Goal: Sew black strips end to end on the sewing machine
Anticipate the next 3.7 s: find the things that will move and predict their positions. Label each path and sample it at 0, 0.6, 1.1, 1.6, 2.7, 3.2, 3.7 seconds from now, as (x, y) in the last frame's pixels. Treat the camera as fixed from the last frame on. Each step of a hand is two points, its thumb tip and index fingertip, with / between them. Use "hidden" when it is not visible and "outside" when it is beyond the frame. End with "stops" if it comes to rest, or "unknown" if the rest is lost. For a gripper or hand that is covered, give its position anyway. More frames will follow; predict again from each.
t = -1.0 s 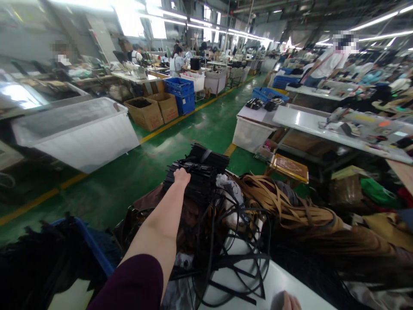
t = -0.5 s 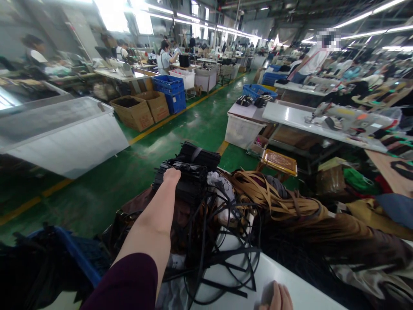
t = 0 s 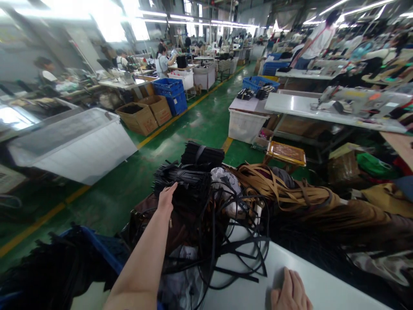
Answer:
tied bundle of black strips: (183, 183) (179, 266) outside outside outside outside (249, 303)
left hand: (178, 179)/(174, 186) (164, 238)/(157, 241) outside outside outside/(256, 296) (255, 291)/(256, 269) (256, 279)/(257, 264)
right hand: (277, 284)/(284, 267) (276, 283)/(281, 265) outside unknown

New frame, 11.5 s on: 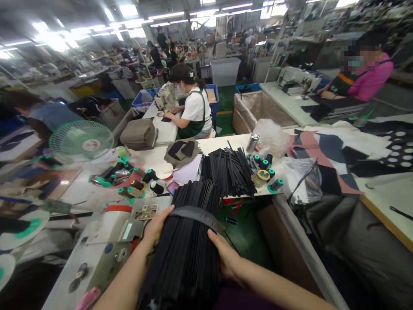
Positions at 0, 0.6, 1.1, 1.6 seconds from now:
bundle of black strips with grey band: (186, 241) (213, 167) (210, 170) (210, 170)
left hand: (174, 205)/(177, 208) (201, 165)/(199, 167) (198, 203)/(197, 201) (188, 280)/(181, 298)
right hand: (210, 230)/(201, 226) (223, 166)/(223, 166) (213, 178)/(225, 169) (225, 179)/(228, 175)

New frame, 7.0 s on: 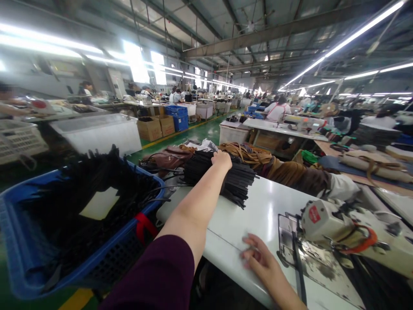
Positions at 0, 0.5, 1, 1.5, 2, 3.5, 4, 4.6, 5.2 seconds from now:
tied bundle of black strips: (219, 177) (218, 176) (218, 178) (213, 184) (203, 161) (190, 164) stops
long black strip: (299, 263) (299, 263) (299, 263) (299, 263) (299, 263) (299, 263) (299, 263) (285, 292) (279, 284)
left hand: (229, 162)/(223, 156) (231, 162)/(227, 157) (214, 162)/(206, 169) (214, 168)/(205, 179) (210, 151)/(205, 156) (205, 204)/(211, 200) (204, 220)/(210, 218) outside/(271, 309) outside
right hand: (246, 254)/(246, 236) (230, 202)/(233, 200) (225, 203)/(235, 189) (223, 205)/(229, 190) unknown

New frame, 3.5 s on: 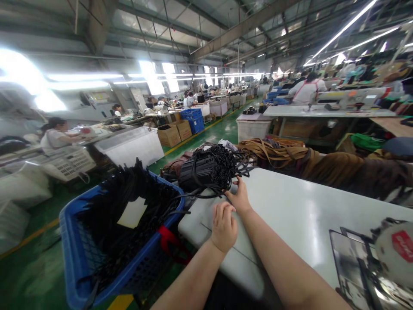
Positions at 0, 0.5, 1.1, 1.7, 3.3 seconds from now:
left hand: (229, 218)/(235, 213) (229, 237)/(237, 234) outside outside unknown
right hand: (225, 189)/(236, 176) (255, 288)/(253, 263) outside outside unknown

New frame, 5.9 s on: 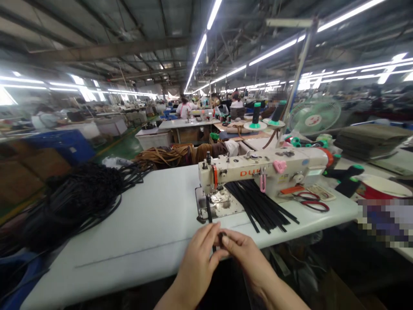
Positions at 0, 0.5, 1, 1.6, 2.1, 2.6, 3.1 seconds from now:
round metal bobbin case: (221, 237) (218, 238) (219, 237) (204, 222) (200, 217) (198, 220) (201, 222)
small metal bobbin: hidden hidden hidden hidden hidden (253, 155) (222, 204)
left hand: (217, 244)/(219, 224) (216, 241)/(218, 223) (217, 241)/(219, 225) (200, 221)/(206, 216) (199, 217)/(199, 212) (196, 218)/(199, 216) (200, 223)/(202, 215)
right hand: (221, 237)/(212, 233) (218, 240)/(211, 230) (223, 231)/(216, 230) (254, 186)/(251, 186) (261, 154)/(263, 154) (256, 150)/(256, 152) (222, 203)/(221, 200)

